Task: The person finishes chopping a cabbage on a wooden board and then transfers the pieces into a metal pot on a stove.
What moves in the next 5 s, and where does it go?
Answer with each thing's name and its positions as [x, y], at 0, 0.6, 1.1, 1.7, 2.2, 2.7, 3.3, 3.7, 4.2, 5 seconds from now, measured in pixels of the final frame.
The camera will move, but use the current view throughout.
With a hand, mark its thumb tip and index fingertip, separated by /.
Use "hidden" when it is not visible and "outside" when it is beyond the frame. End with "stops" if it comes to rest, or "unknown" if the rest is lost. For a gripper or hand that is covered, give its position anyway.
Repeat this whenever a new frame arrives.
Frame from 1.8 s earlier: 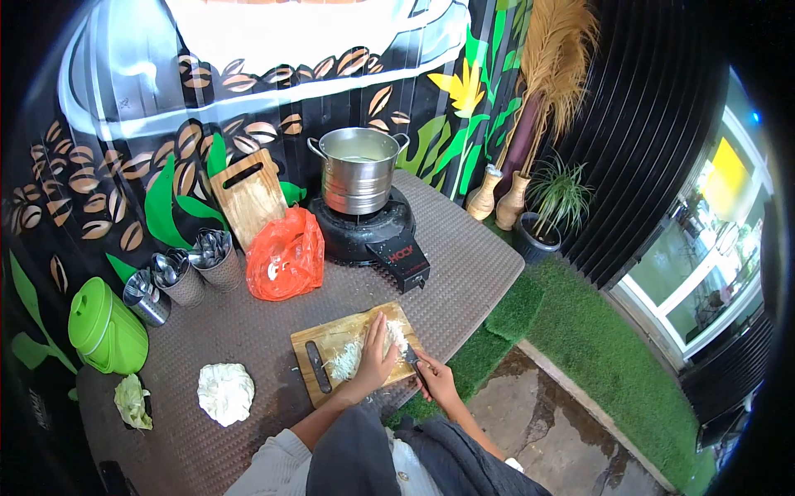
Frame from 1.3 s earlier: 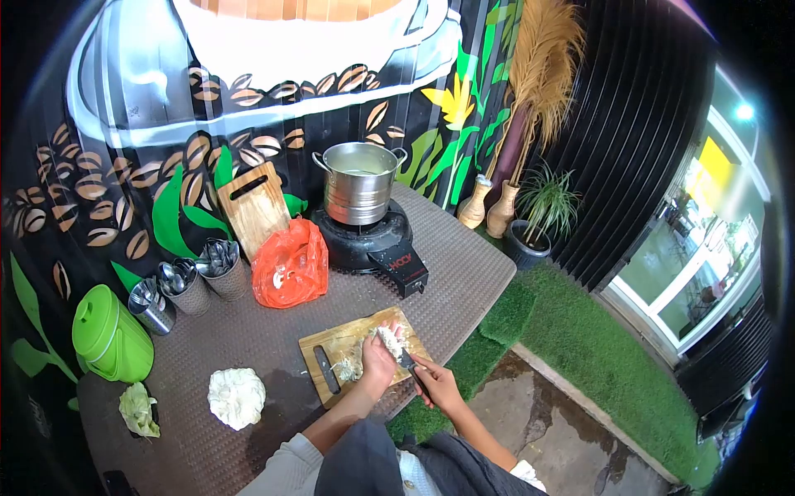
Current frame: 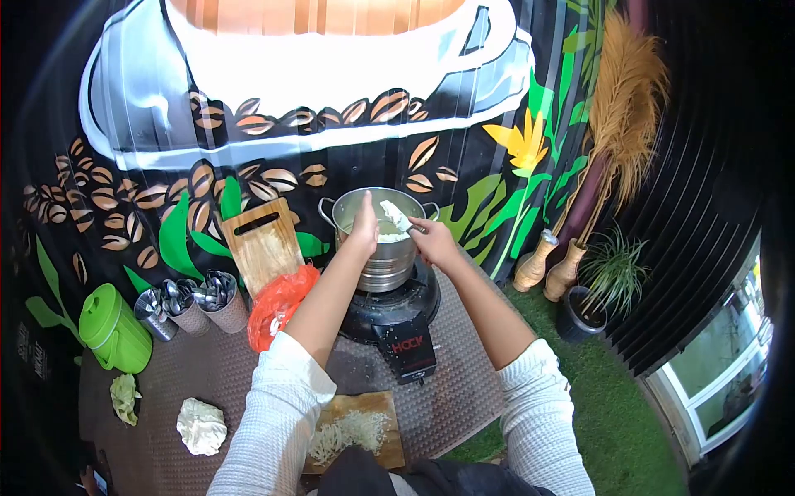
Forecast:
kitchen knife with dark handle: [404, 222] [412, 213] [406, 393] [392, 432] [386, 447] [383, 451] [381, 454] [380, 454] [376, 440] [392, 280]
chopped cabbage: [393, 215] [349, 433] [349, 433] [360, 432] [350, 432] [352, 432] [363, 427] [367, 424] [376, 400] [379, 257]
left hand: [361, 191]/[367, 206] [377, 198]/[379, 194] [328, 333]/[334, 322] [372, 463]/[362, 413] [376, 455]/[368, 421] [375, 458]/[366, 423] [366, 446]/[353, 415] [335, 417]/[344, 407] [329, 395]/[353, 397] [328, 239]/[367, 243]
right hand: [410, 230]/[408, 219] [420, 230]/[421, 212] [418, 414]/[421, 405] [401, 445]/[400, 433] [390, 460]/[393, 447] [386, 462]/[388, 450] [385, 465]/[389, 452] [384, 467]/[387, 453] [380, 455]/[385, 440] [405, 289]/[402, 277]

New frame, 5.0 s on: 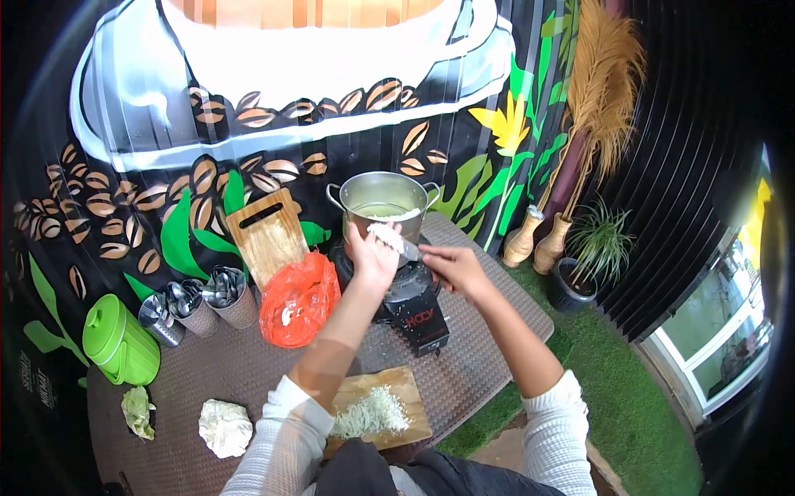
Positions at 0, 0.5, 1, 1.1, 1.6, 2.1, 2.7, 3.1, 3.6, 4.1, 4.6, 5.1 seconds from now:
kitchen knife with dark handle: [411, 252] [409, 206] [416, 191] [417, 194] [429, 390] [420, 444] [403, 441] [404, 439] [405, 435] [397, 432] [398, 412] [410, 283]
chopped cabbage: [386, 237] [371, 412] [371, 412] [371, 412] [371, 412] [372, 416] [372, 413] [370, 413] [386, 408] [386, 398] [381, 377] [388, 264]
left hand: [347, 220]/[379, 222] [393, 183]/[374, 174] [402, 198]/[393, 186] [395, 198]/[397, 191] [389, 360]/[394, 354] [397, 440]/[387, 409] [394, 440]/[389, 414] [392, 441]/[388, 415] [377, 428]/[369, 401] [358, 398]/[377, 388] [353, 374]/[375, 359] [353, 252]/[379, 243]
right hand: [425, 259]/[420, 249] [418, 213]/[414, 204] [426, 203]/[427, 190] [429, 211]/[430, 201] [433, 413]/[444, 393] [420, 465]/[430, 452] [399, 449]/[408, 436] [399, 444]/[408, 431] [406, 447]/[413, 432] [399, 447]/[405, 429] [399, 423]/[404, 403] [418, 297]/[416, 281]

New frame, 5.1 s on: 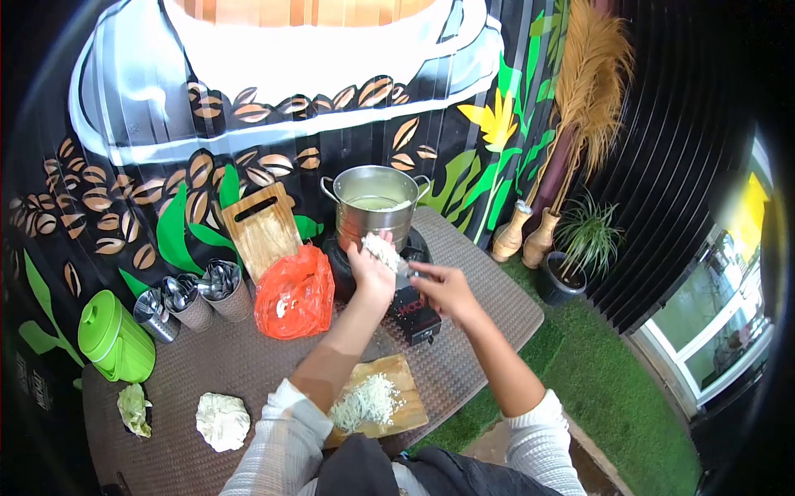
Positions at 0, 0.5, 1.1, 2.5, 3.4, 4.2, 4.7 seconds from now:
kitchen knife with dark handle: [404, 268] [396, 190] [393, 193] [406, 400] [401, 419] [398, 411] [398, 406]
chopped cabbage: [381, 252] [383, 180] [364, 389] [372, 405] [368, 406] [378, 396] [382, 383]
left hand: [348, 240]/[372, 232] [352, 164]/[365, 178] [370, 169]/[375, 175] [392, 420]/[374, 379] [397, 415]/[378, 380] [358, 385]/[359, 375] [348, 379]/[368, 372]
right hand: [412, 281]/[410, 266] [400, 197]/[402, 190] [407, 204]/[404, 194] [412, 411]/[419, 402] [401, 423]/[405, 418] [406, 421]/[410, 416] [406, 417]/[410, 411]

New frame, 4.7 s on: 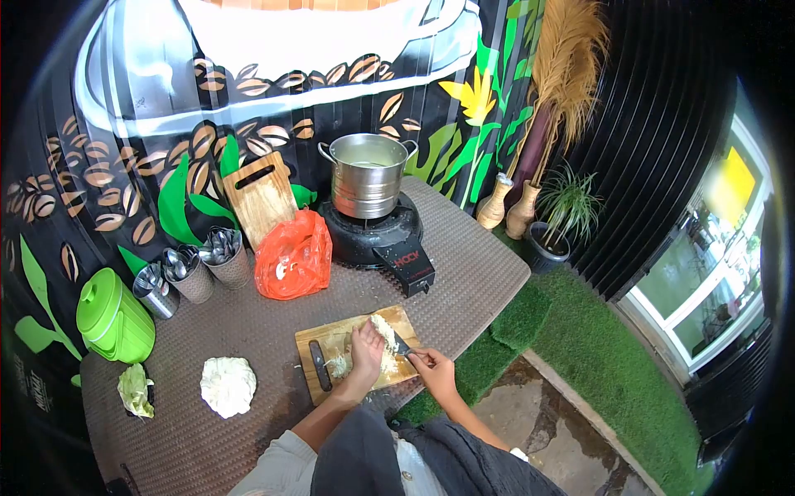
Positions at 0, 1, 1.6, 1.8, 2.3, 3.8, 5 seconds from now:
kitchen knife with dark handle: [402, 346] [404, 250] [390, 154] [393, 152] [396, 156] [403, 356] [401, 371]
chopped cabbage: [384, 331] [380, 240] [374, 146] [368, 333] [368, 333] [365, 362] [363, 363]
left hand: [352, 326]/[370, 321] [352, 227]/[373, 219] [344, 131]/[363, 142] [371, 121]/[366, 139] [385, 136]/[372, 130] [393, 370]/[376, 336] [394, 360]/[383, 333]
right hand: [411, 356]/[414, 351] [415, 256]/[416, 252] [397, 155]/[398, 161] [399, 156]/[404, 153] [402, 159]/[403, 155] [409, 371]/[413, 357] [398, 378]/[405, 369]

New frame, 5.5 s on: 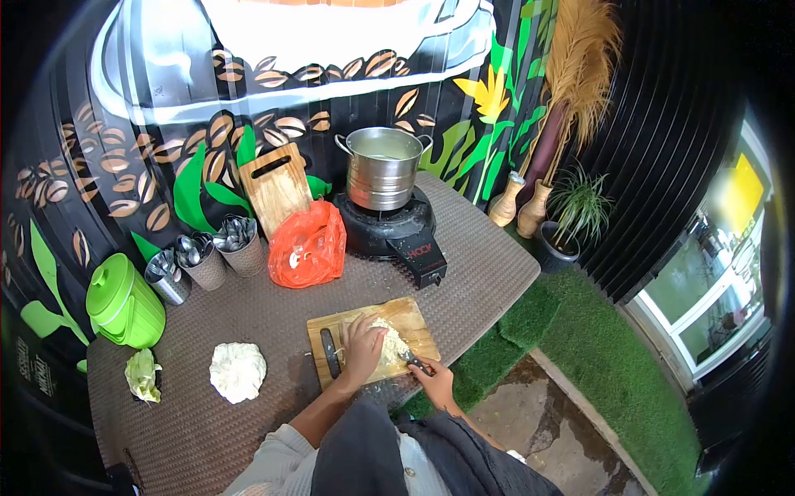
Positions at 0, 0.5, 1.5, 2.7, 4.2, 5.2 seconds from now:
kitchen knife with dark handle: [410, 357] [411, 354] [412, 342] [413, 185] [417, 144] [407, 320]
chopped cabbage: [389, 343] [391, 339] [391, 324] [394, 174] [376, 325] [381, 339]
left hand: [388, 337]/[385, 329] [377, 326]/[378, 320] [368, 318]/[381, 310] [362, 162]/[375, 160] [392, 152]/[389, 132] [379, 351]/[375, 334]
right hand: [411, 366]/[418, 358] [414, 363]/[422, 354] [414, 352]/[421, 342] [421, 193]/[425, 189] [424, 158]/[427, 150] [421, 332]/[423, 325]

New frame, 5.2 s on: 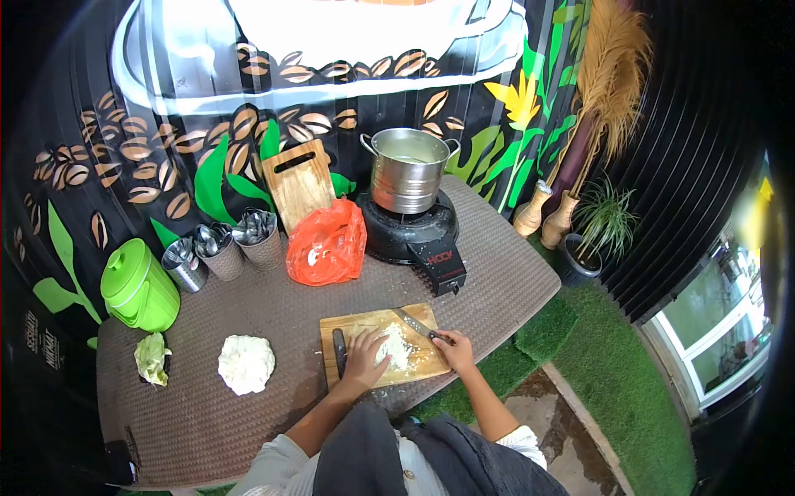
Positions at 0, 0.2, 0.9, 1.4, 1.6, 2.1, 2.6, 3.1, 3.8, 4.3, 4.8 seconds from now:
kitchen knife with dark handle: [421, 327] [423, 334] [416, 382] [420, 375] [421, 376] [415, 372] [408, 356] [416, 374] [439, 345] [437, 344] [425, 354]
left hand: [389, 357]/[387, 339] [386, 360]/[387, 347] [380, 356]/[381, 348] [380, 356]/[380, 347] [383, 359]/[383, 351] [381, 357]/[380, 352] [380, 358]/[378, 352] [380, 354]/[378, 349] [399, 346]/[398, 327] [420, 337]/[410, 314] [418, 339]/[404, 317]
right hand: [434, 341]/[436, 333] [434, 350]/[438, 340] [434, 399]/[436, 388] [436, 392]/[435, 381] [439, 394]/[437, 382] [429, 389]/[429, 377] [418, 374]/[421, 363] [433, 387]/[435, 375] [452, 360]/[455, 351] [446, 361]/[453, 353] [427, 370]/[433, 359]

